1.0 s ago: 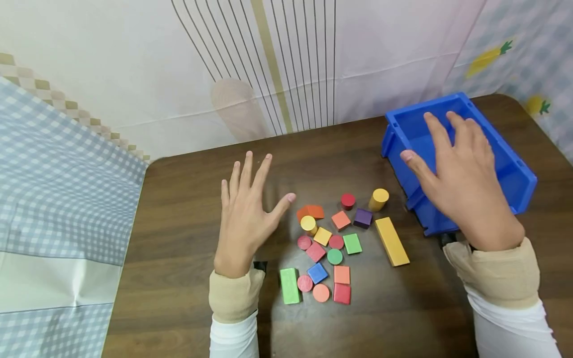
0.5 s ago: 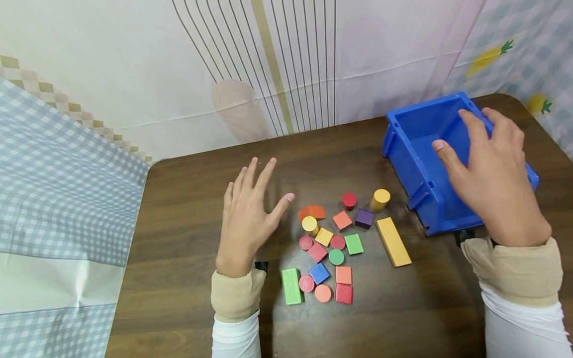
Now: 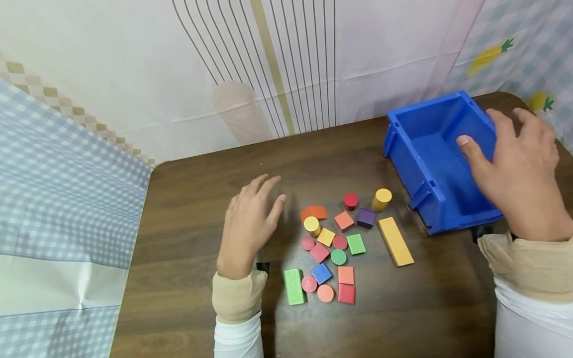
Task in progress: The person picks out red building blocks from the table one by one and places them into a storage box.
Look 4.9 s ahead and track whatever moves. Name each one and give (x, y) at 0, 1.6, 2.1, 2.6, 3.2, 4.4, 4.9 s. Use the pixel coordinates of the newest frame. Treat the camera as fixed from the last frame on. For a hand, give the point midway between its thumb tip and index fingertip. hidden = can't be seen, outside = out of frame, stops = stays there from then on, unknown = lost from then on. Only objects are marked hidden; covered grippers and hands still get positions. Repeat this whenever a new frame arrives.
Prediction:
blue plastic storage bin: (455, 161) (456, 164) (451, 163) (439, 160) (430, 158) (423, 157) (423, 156)
left hand: (284, 187) (290, 231) (299, 237) (302, 241) stops
right hand: (484, 123) (503, 147) (495, 151) (489, 162) (480, 161) (467, 164) (466, 163)

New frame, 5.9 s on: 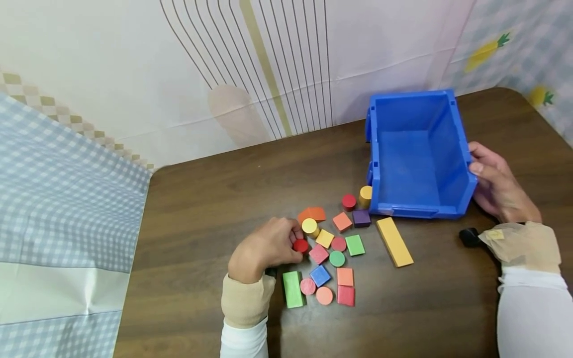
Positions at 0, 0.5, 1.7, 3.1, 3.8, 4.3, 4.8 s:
red cylinder block: (301, 246) (300, 248) (308, 246) (345, 232) (345, 229) (350, 230) (355, 230)
left hand: (302, 248) (303, 251) (313, 253) (346, 232) (349, 228) (354, 229) (360, 230)

